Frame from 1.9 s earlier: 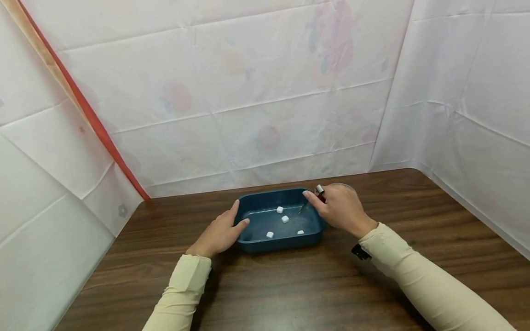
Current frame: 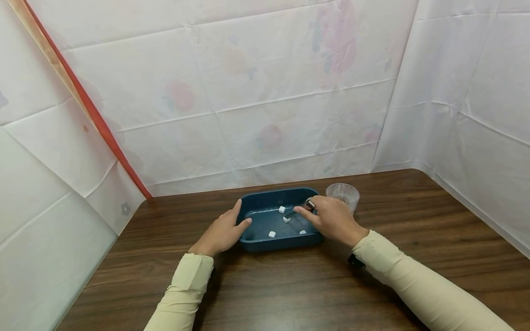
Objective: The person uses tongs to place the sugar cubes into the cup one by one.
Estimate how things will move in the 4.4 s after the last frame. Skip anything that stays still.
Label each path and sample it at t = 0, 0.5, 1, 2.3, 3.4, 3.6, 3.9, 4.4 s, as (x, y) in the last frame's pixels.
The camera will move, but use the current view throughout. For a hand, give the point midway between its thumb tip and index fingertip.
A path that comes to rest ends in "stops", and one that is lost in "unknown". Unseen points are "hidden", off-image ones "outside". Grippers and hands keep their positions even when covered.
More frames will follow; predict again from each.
right hand: (297, 215) (297, 217) (296, 218) (295, 224) (293, 226) (294, 226) (293, 225) (291, 218)

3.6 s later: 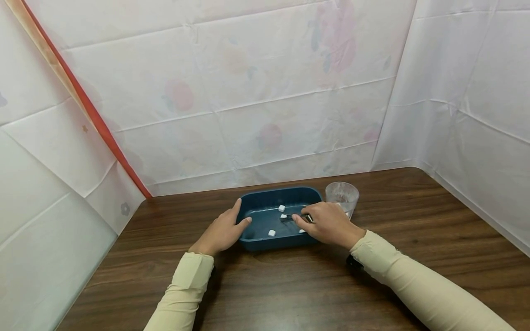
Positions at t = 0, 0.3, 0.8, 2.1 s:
metal tongs: (293, 218) (293, 218) (296, 216) (316, 190)
white sugar cube: (283, 217) (283, 216) (286, 214) (302, 188)
right hand: (293, 225) (292, 224) (291, 217) (313, 192)

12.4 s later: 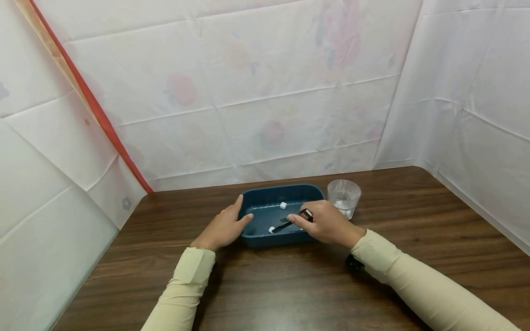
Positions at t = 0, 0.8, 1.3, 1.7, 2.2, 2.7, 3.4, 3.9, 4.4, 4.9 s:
right hand: (291, 223) (292, 222) (290, 223) (284, 229) (281, 233) (285, 234) (285, 230) stops

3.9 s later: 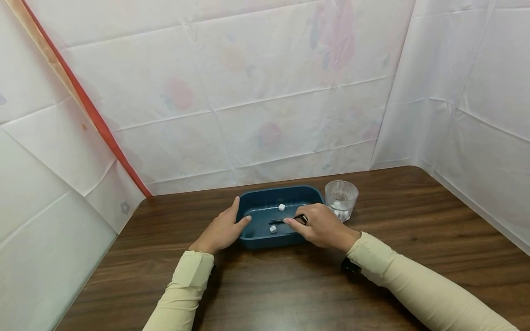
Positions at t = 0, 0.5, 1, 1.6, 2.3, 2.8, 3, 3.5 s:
metal tongs: (286, 221) (286, 225) (286, 226) (288, 225) (290, 219) (297, 211) (301, 206) (316, 190)
white sugar cube: (272, 229) (272, 229) (273, 227) (275, 226) (277, 220) (284, 213) (287, 209) (301, 193)
right hand: (285, 227) (285, 228) (285, 230) (284, 229) (288, 224) (295, 215) (299, 211) (314, 195)

